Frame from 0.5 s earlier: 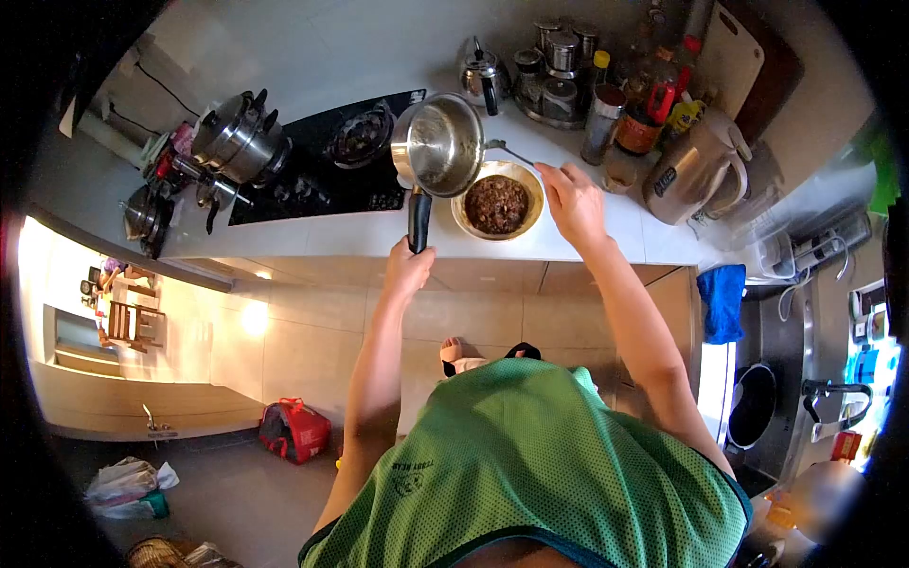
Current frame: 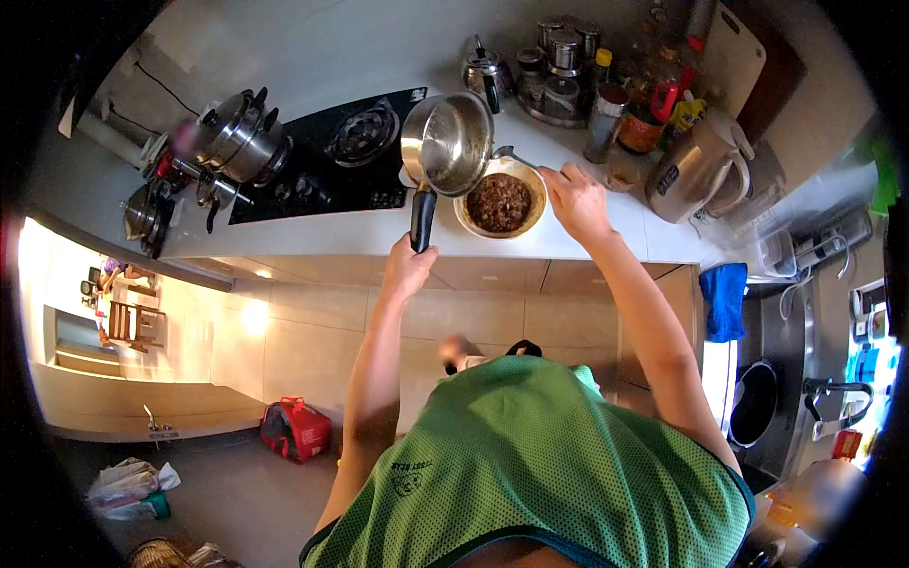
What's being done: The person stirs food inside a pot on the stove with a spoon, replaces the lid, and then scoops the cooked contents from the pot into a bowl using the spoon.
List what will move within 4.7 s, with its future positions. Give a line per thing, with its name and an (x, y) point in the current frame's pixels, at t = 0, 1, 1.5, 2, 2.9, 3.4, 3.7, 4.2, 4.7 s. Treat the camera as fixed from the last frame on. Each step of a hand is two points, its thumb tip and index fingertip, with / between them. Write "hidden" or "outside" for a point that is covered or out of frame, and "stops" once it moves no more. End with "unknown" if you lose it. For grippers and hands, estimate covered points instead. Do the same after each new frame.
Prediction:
steel saucepan with black handle: (447, 143) (447, 142) (434, 150) (462, 149) (475, 143) (477, 144) (479, 143) (474, 138) (431, 139)
long metal spoon: (527, 162) (535, 199) (535, 145) (492, 137) (475, 148) (483, 142) (478, 152) (532, 173) (545, 192)
left hand: (435, 249)/(426, 251) (439, 248)/(430, 250) (431, 257)/(426, 257) (454, 262)/(447, 263) (461, 261)/(454, 263) (457, 264)/(450, 264) (460, 262)/(452, 262) (453, 250)/(444, 250) (431, 244)/(421, 245)
right hand: (548, 182)/(543, 173) (557, 209)/(550, 204) (567, 170)/(562, 162) (521, 142)/(518, 137) (511, 151)/(512, 152) (515, 149)/(514, 150) (511, 158)/(509, 158) (554, 176)/(550, 172) (557, 198)/(555, 195)

